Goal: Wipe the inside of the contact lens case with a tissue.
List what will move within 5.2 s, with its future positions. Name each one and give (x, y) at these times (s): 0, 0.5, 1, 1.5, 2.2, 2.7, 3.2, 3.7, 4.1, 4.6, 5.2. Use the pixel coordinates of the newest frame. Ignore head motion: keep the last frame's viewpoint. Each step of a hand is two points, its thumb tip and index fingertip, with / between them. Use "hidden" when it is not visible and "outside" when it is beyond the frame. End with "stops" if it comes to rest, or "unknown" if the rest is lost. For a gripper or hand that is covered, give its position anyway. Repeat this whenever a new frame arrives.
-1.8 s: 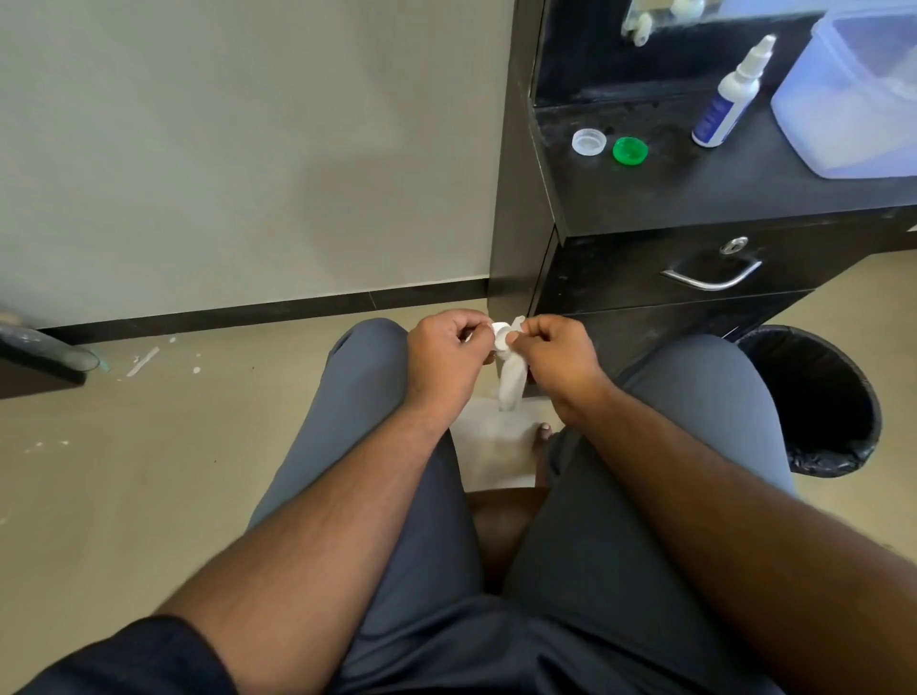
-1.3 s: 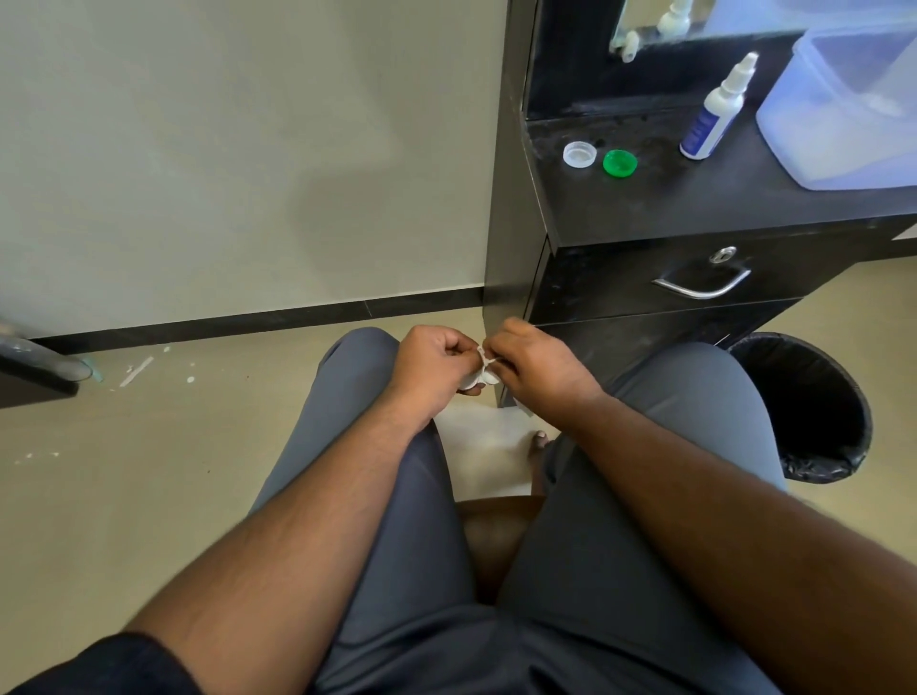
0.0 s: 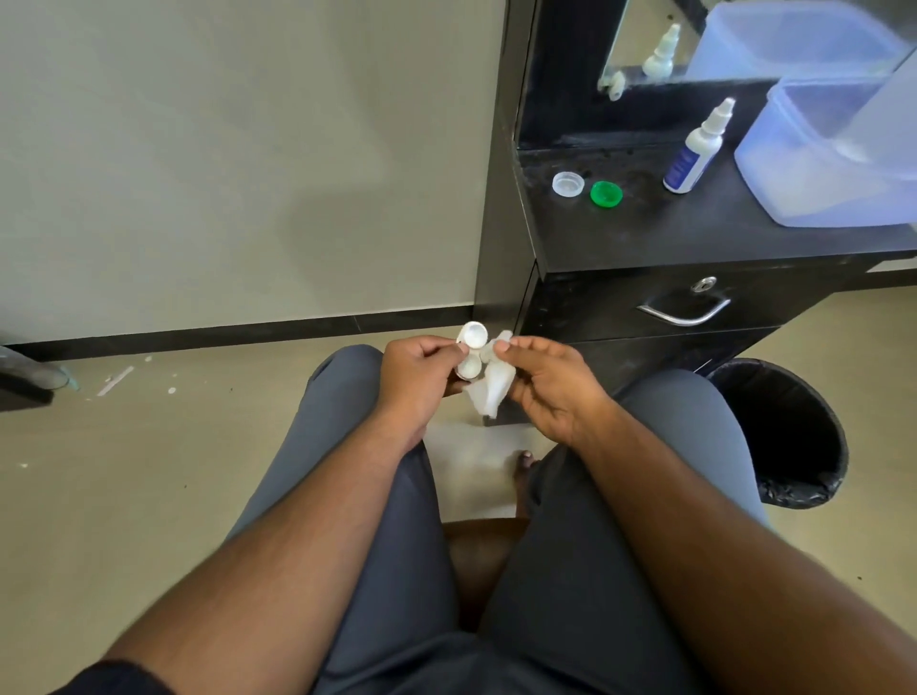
white contact lens case: (471, 350) (461, 369) (460, 378) (461, 380) (460, 378) (478, 372) (484, 351) (477, 353) (476, 376) (477, 357) (471, 367)
white tissue: (494, 378) (498, 375) (486, 381) (483, 361) (477, 374) (493, 388) (492, 370) (515, 335) (487, 374) (495, 384) (504, 364)
left hand: (463, 348)/(469, 349) (457, 365)/(463, 371) (462, 365)/(462, 372) (455, 371)/(459, 376) (453, 369)/(455, 375) (471, 366)/(474, 376) (481, 360)/(483, 370) (463, 355)/(459, 369) (467, 367)/(468, 379) (458, 358)/(456, 369) (464, 358)/(462, 366)
right hand: (498, 347)/(493, 342) (495, 358)/(486, 345) (487, 374)/(480, 364) (495, 371)/(487, 363) (485, 381)/(476, 361) (491, 371)/(486, 363) (489, 353)/(486, 346) (524, 330)/(519, 318) (489, 369)/(475, 357) (494, 373)/(490, 370) (503, 339)/(497, 332)

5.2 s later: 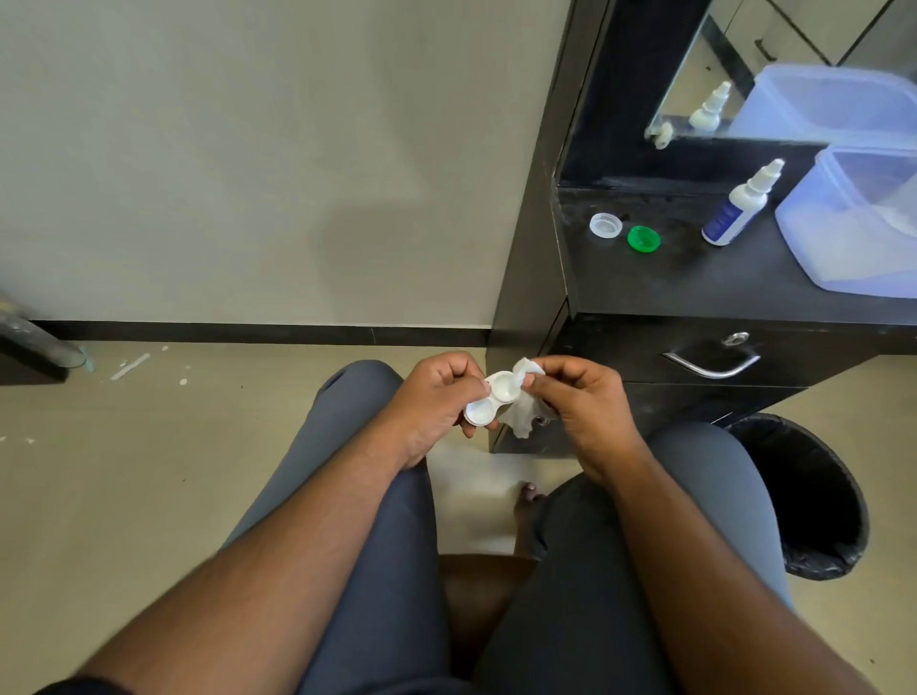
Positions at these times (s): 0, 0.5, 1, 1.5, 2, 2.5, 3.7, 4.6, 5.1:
white contact lens case: (491, 398) (484, 410) (482, 422) (488, 401) (502, 388) (502, 417) (486, 385) (490, 396) (493, 377)
white tissue: (526, 400) (501, 402) (498, 416) (505, 411) (518, 410) (516, 411) (502, 418) (506, 431) (505, 433)
left hand: (484, 388)/(483, 396) (481, 397)/(473, 406) (476, 404)/(476, 413) (472, 397)/(469, 404) (494, 390)/(497, 392) (490, 412)/(487, 417) (479, 389)/(487, 395) (477, 405)/(474, 411) (476, 386)/(477, 397)
right hand: (527, 374)/(522, 366) (508, 397)/(495, 378) (503, 401)/(495, 403) (510, 386)/(506, 385) (522, 373)/(517, 373) (511, 380)/(505, 376) (500, 394)/(491, 378) (507, 405)/(502, 405) (507, 415)/(501, 415)

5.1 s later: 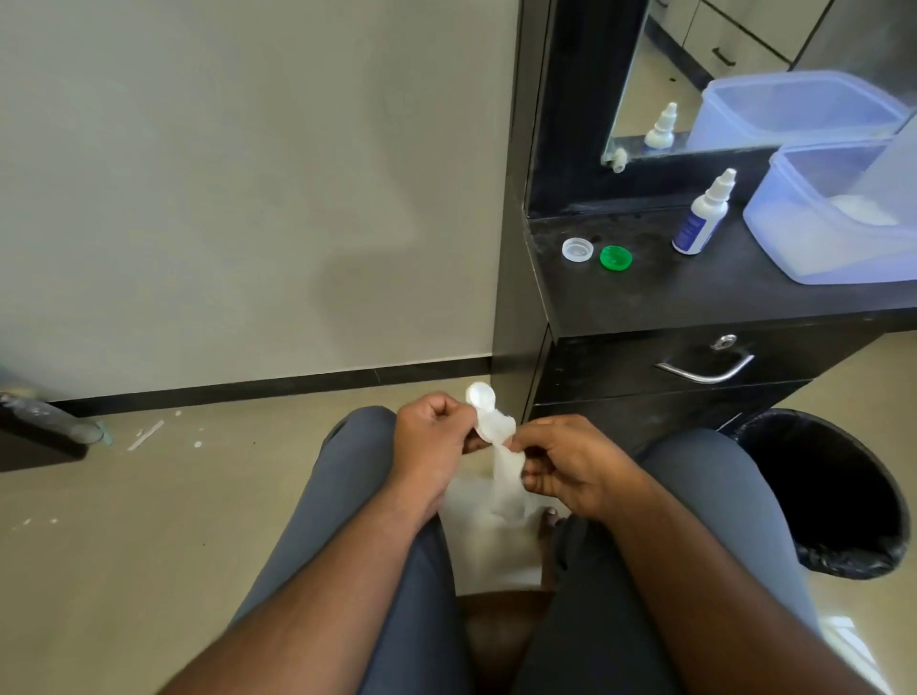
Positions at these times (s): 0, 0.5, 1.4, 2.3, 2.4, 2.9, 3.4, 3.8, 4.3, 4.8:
white contact lens case: (487, 410) (476, 427) (476, 425) (475, 415) (474, 415) (481, 409) (481, 411) (487, 435) (485, 422) (496, 400)
white tissue: (506, 464) (492, 431) (485, 444) (491, 479) (493, 478) (498, 461) (528, 404) (497, 445) (498, 423) (488, 452)
left hand: (472, 421)/(473, 432) (463, 423)/(474, 425) (467, 421)/(469, 423) (468, 427)/(472, 432) (467, 421)/(469, 427) (482, 424)/(488, 428) (466, 418)/(471, 429) (471, 428)/(480, 440) (469, 428)/(474, 432) (476, 410)/(481, 414)
right hand: (505, 447)/(499, 447) (499, 441)/(490, 429) (476, 450)/(480, 452) (484, 438)/(488, 441) (486, 435)/(490, 439) (498, 418)/(497, 426) (532, 395)/(528, 390) (492, 446)/(485, 433) (493, 432)/(494, 420) (496, 443)/(499, 450)

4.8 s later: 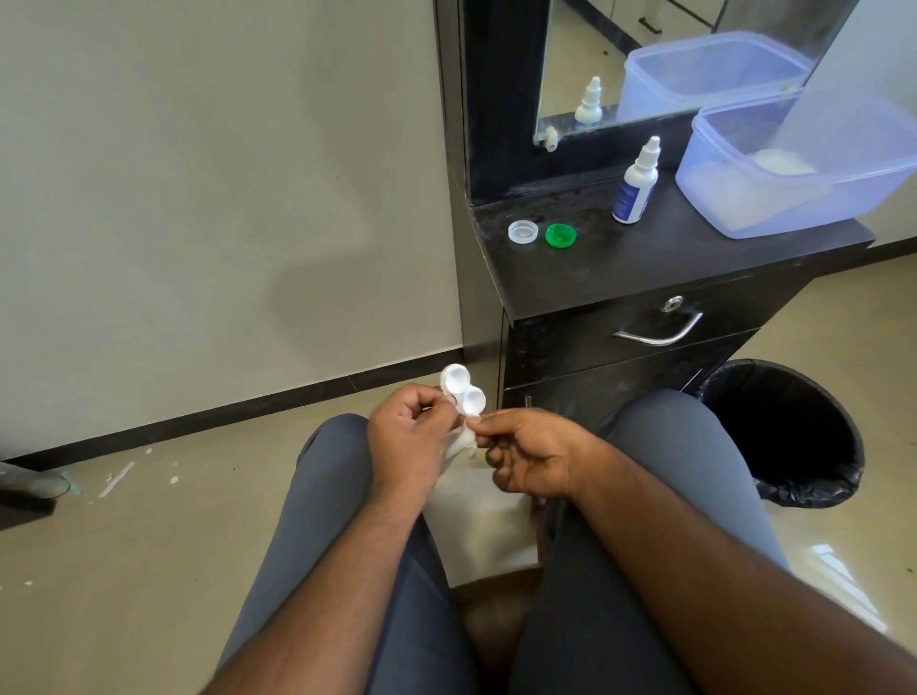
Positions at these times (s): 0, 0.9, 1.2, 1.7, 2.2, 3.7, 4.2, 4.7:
white contact lens case: (463, 390) (459, 403) (442, 393) (453, 391) (438, 379) (452, 385) (446, 391) (448, 404)
white tissue: (461, 441) (485, 423) (474, 431) (482, 421) (465, 425) (483, 420) (478, 429) (479, 427)
left hand: (445, 402)/(450, 405) (448, 401)/(456, 408) (432, 391)/(439, 400) (449, 392)/(450, 395) (439, 391)/(439, 395) (460, 401)/(454, 416) (446, 408)/(432, 417) (446, 423)/(432, 427)
right hand: (468, 431)/(472, 438) (475, 404)/(469, 400) (469, 409)/(461, 406) (478, 396)/(468, 384) (475, 400)/(470, 389) (487, 393)/(487, 388) (479, 397)/(474, 388) (477, 402)/(471, 397)

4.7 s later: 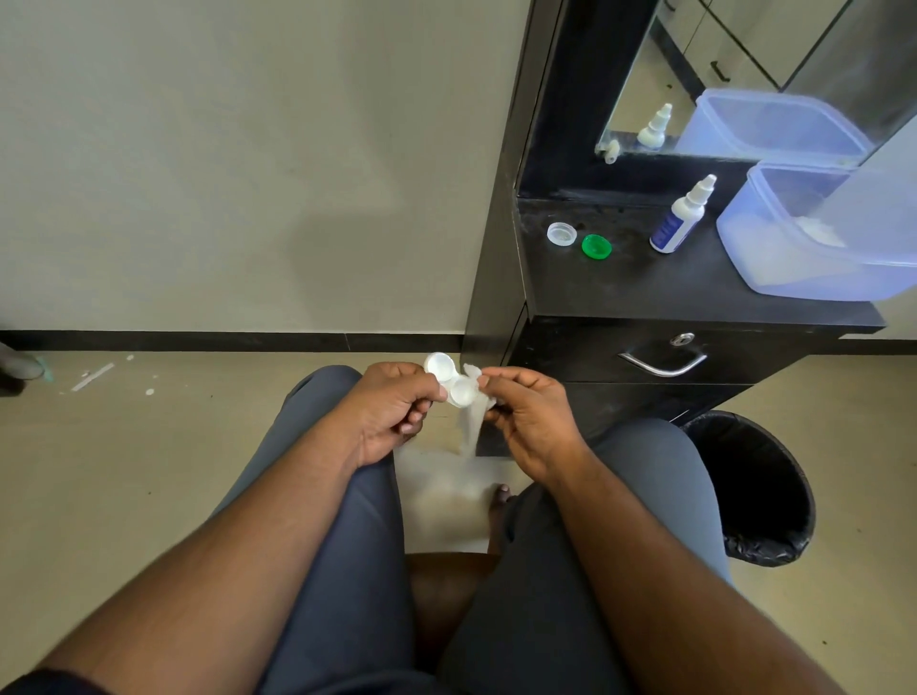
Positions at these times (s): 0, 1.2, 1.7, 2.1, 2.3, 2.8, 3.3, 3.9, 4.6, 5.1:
white contact lens case: (450, 380) (454, 428) (457, 417) (451, 402) (449, 380) (463, 377) (459, 390) (454, 392) stops
white tissue: (474, 408) (463, 412) (474, 431) (476, 427) (464, 426) (479, 396) (473, 400) (470, 421) (467, 436) (463, 419)
left hand: (443, 397)/(430, 397) (447, 421)/(440, 425) (450, 413)/(451, 415) (438, 394)/(448, 397) (438, 377)/(444, 379) (449, 375)/(453, 373) (449, 389)/(448, 380) (448, 398)/(425, 367) (439, 407)/(428, 381) (436, 404)/(426, 381)
right hand: (478, 384)/(474, 378) (471, 402)/(461, 392) (468, 401)/(458, 393) (476, 390)/(470, 379) (465, 391)/(456, 383) (491, 368)/(479, 359) (477, 378)/(468, 368) (467, 397)/(459, 383) (464, 403)/(451, 401) (462, 402)/(454, 395)

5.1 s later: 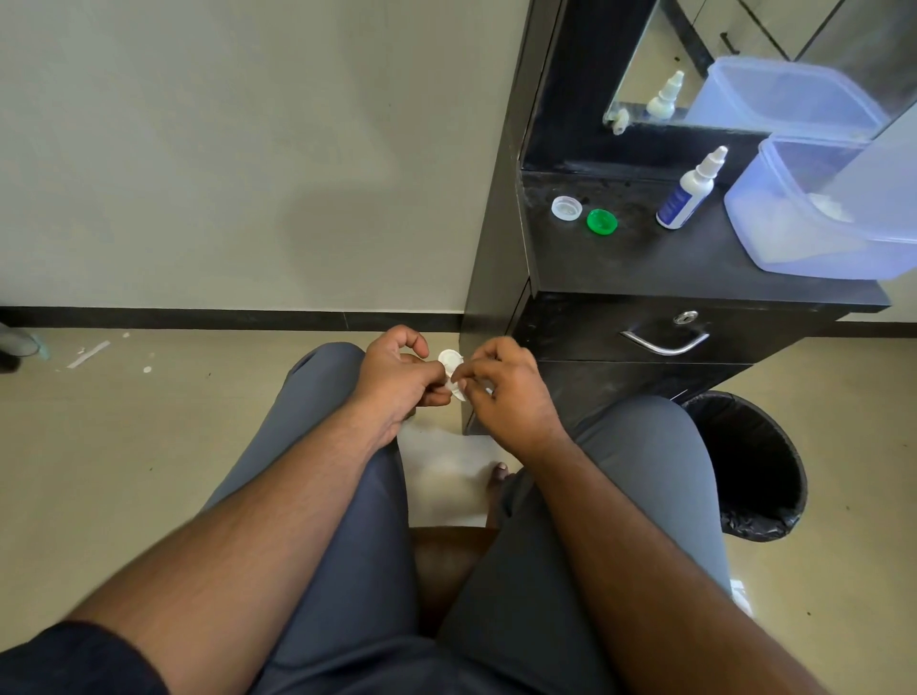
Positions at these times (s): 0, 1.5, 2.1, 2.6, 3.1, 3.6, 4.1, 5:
white contact lens case: (453, 373) (448, 369) (441, 361) (440, 355) (438, 351) (438, 347) (442, 354) (449, 362)
left hand: (437, 380)/(427, 358) (428, 375)/(419, 356) (428, 366)/(412, 352) (430, 360)/(416, 348) (431, 358)/(419, 349) (428, 356)/(416, 348) (433, 360)/(420, 350) (436, 367)/(422, 356)

